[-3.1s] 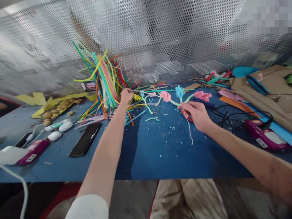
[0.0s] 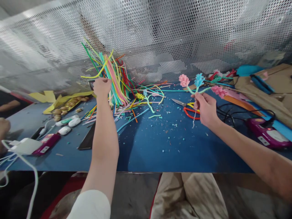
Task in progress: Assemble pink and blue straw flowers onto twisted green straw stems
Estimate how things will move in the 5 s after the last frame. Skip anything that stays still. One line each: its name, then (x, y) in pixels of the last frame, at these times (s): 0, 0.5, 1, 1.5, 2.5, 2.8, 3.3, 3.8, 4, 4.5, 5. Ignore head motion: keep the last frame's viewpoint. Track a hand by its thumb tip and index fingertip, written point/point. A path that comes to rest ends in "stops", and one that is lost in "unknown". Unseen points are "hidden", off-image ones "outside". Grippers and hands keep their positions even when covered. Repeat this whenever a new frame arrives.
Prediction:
pink and blue flower sprig: (197, 89) (195, 89) (196, 89) (196, 89) (200, 87) (204, 86) (204, 84) (207, 82) (206, 83) (203, 84) (202, 85)
pink, yellow and teal pipe cleaner bundle: (115, 81) (115, 80) (114, 76) (128, 74) (147, 81) (149, 83) (160, 83) (162, 83) (153, 77) (134, 78) (134, 79)
left hand: (111, 81)/(109, 83) (119, 87)/(109, 84) (118, 86)/(112, 84) (125, 83)/(121, 79) (140, 81)/(142, 82) (141, 82)/(143, 81) (149, 82)/(152, 79) (155, 85)/(152, 81) (152, 81)/(146, 81) (135, 78)/(129, 78) (134, 80)/(127, 78)
right hand: (196, 94)/(193, 99) (195, 94)/(191, 99) (195, 94)/(191, 99) (195, 94)/(191, 99) (197, 92)/(193, 97) (199, 93)/(197, 98) (196, 93)/(193, 94) (199, 91)/(195, 92) (199, 91)/(195, 93) (196, 92)/(193, 94) (196, 93)/(192, 94)

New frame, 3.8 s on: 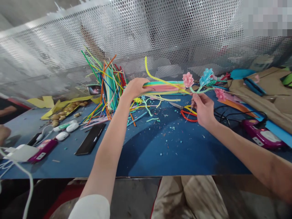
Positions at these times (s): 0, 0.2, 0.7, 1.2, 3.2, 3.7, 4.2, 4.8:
pink and blue flower sprig: (201, 86) (201, 87) (198, 88) (197, 89) (194, 90) stops
pink, yellow and teal pipe cleaner bundle: (160, 88) (151, 82) (133, 83) (132, 84) (129, 99) stops
mint and white pipe cleaner bundle: (110, 87) (110, 87) (110, 87) (110, 87) (110, 83) (110, 85) (113, 85) (127, 87)
left hand: (152, 89)/(149, 86) (149, 85)/(144, 85) (133, 83)/(127, 82) (133, 84)/(125, 83) (114, 95)/(111, 97) (111, 88)/(111, 92) (112, 80)/(113, 82) (128, 88)/(128, 86)
right hand: (194, 94)/(191, 96) (194, 95)/(191, 96) (192, 96)/(189, 97) (192, 96)/(188, 98) (190, 98)/(190, 104) stops

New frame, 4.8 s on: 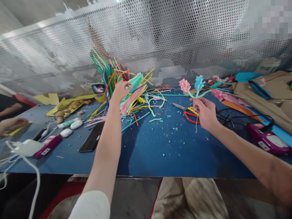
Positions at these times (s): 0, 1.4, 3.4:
pink and blue flower sprig: (198, 92) (204, 89) (194, 87)
left hand: (132, 87)/(132, 86) (131, 84)/(128, 90) (136, 86)/(136, 90)
right hand: (194, 100)/(195, 106) (196, 97)/(195, 101) (188, 96)/(189, 98)

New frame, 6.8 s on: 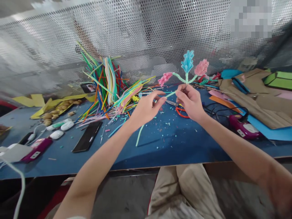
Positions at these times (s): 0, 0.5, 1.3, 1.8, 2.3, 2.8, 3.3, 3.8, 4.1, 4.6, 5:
pink and blue flower sprig: (187, 74) (175, 88) (166, 98) (166, 99) (171, 98) (171, 100) (160, 100) (170, 108) stops
long light green pipe cleaner: (154, 105) (149, 107) (143, 112) (141, 112) (142, 111) (146, 100) (129, 102) (135, 100) (129, 99) (132, 94) (146, 94)
left hand: (168, 101)/(169, 97) (162, 102)/(164, 104) (164, 109)/(164, 107) (164, 109)/(165, 107) (162, 110)/(162, 106) (165, 111)/(163, 107) (155, 105)/(156, 107) (165, 113)/(165, 115) (162, 112)/(162, 114) (163, 112)/(161, 112) (163, 112)/(164, 110)
right hand: (177, 91)/(179, 93) (177, 96)/(177, 101) (168, 108)/(168, 107) (167, 109)/(167, 108) (171, 104)/(172, 104) (169, 107)/(170, 106) (175, 106)/(170, 101) unknown

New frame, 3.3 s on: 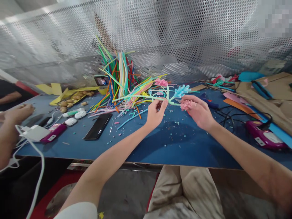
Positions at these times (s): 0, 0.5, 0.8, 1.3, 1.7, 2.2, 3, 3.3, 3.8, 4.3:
pink and blue flower sprig: (173, 96) (182, 106) stops
long light green pipe cleaner: (141, 96) (147, 95) (141, 93) (144, 88) (158, 89) (164, 93) (165, 95) (165, 95) (165, 99) (164, 93)
left hand: (167, 101)/(167, 104) (176, 111)/(175, 113) (173, 109)/(173, 112) (175, 109)/(172, 109) (174, 109)/(175, 108) (176, 112)/(176, 110) (173, 112)/(176, 110) (173, 112)/(175, 111) (177, 112)/(176, 113) (178, 113)/(178, 114)

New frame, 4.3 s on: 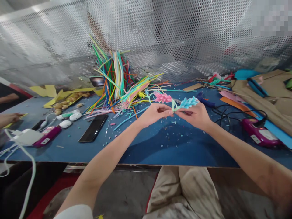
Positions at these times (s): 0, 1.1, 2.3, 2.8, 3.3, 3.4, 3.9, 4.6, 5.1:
pink and blue flower sprig: (179, 106) (180, 102) (181, 107) (181, 112) (180, 112) (180, 111) (180, 107) (179, 116) (178, 117)
left hand: (174, 112)/(174, 113) (169, 110)/(171, 109) (176, 117)/(172, 114) (177, 120)/(178, 125) (176, 118)/(176, 121) (176, 118)/(176, 119) (173, 113)/(172, 112) (173, 119)/(174, 122) (175, 124)/(172, 127)
right hand: (176, 112)/(175, 114) (186, 110)/(184, 117) (177, 115)/(179, 115) (180, 121)/(178, 119) (179, 120)/(177, 118) (179, 119)/(177, 117) (176, 113)/(177, 114) (184, 122)/(176, 120) (180, 124)/(175, 122)

